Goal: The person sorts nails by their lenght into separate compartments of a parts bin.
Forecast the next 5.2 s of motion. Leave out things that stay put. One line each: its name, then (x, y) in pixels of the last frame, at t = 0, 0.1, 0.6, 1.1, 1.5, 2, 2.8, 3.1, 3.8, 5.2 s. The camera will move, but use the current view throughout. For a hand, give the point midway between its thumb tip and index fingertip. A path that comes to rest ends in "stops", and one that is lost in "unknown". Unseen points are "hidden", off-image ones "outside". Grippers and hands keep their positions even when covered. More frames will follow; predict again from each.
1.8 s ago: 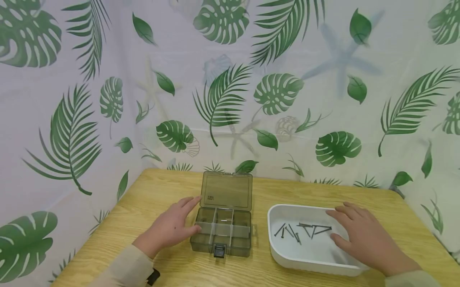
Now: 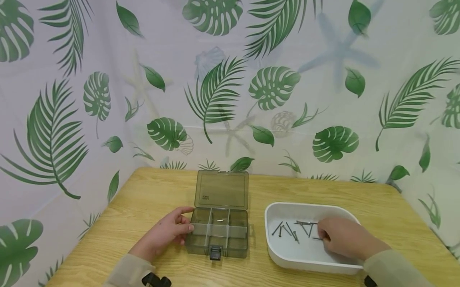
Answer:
long dark nail: (318, 238) (317, 236) (308, 230) (285, 225) (263, 226) (243, 227) (234, 244) stops
right hand: (323, 231) (321, 231) (307, 224) (286, 217) (266, 218) (248, 221) (249, 218) (258, 216) (302, 216) (317, 227)

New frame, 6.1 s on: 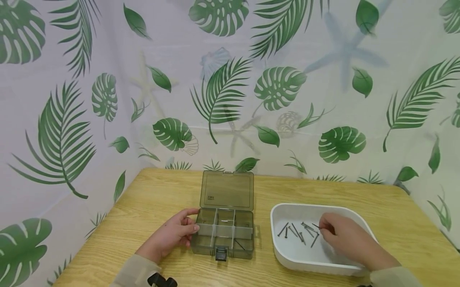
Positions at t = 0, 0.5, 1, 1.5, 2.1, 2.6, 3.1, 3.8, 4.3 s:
long dark nail: (316, 226) (303, 224) (275, 224) (250, 225) (241, 247) stops
right hand: (320, 224) (303, 217) (278, 217) (256, 219) (246, 221) (260, 216) (281, 212) (310, 220) (315, 230)

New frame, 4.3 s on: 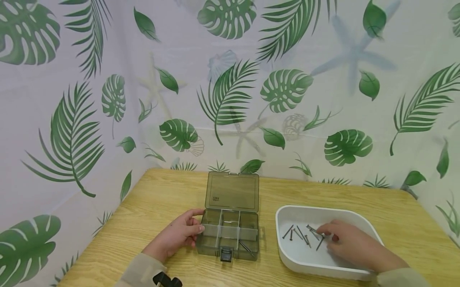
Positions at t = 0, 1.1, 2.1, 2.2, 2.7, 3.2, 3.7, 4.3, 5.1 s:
medium dark nail: (320, 243) (321, 240) (285, 224) (279, 223) (256, 215) (247, 225) stops
right hand: (321, 233) (324, 236) (286, 216) (281, 215) (262, 211) (255, 209) (266, 208) (301, 216) (313, 227)

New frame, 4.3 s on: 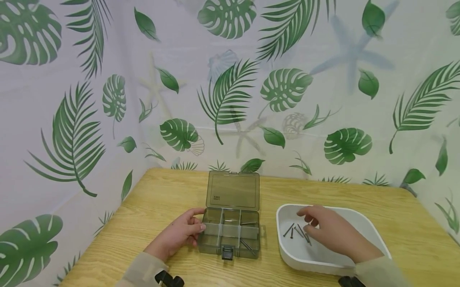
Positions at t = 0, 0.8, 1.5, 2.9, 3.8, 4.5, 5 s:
medium dark nail: (316, 230) (316, 230) (316, 230) (320, 234) (310, 249) (304, 229) (279, 222)
right hand: (301, 215) (313, 225) (321, 231) (322, 230) (317, 241) (302, 226) (281, 216)

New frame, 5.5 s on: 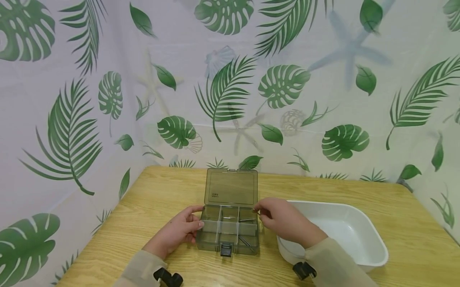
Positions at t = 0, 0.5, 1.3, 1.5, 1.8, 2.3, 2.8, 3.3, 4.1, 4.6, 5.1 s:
medium dark nail: (257, 212) (246, 209) (247, 222) stops
long dark nail: (300, 228) (300, 228) (300, 228) (300, 228) (300, 228) (300, 228) (300, 228) (300, 226) (301, 233) (303, 224) (287, 219)
right hand: (261, 208) (254, 205) (269, 207) (278, 208) (291, 211) (300, 219) (306, 227) (309, 225) (312, 228) (305, 219) (291, 215)

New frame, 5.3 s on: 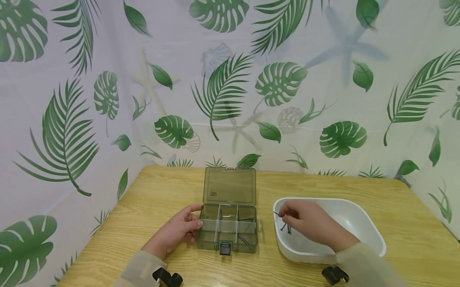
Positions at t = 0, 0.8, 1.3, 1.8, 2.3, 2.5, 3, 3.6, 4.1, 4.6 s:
long dark nail: (278, 214) (247, 222) (242, 241) stops
short dark nail: (285, 225) (285, 225) (285, 225) (285, 225) (285, 225) (285, 225) (285, 225) (301, 236) (298, 237) (295, 229)
right hand: (283, 211) (253, 215) (258, 211) (280, 209) (284, 221) (290, 221) (288, 220) (301, 227) (302, 229) (299, 223)

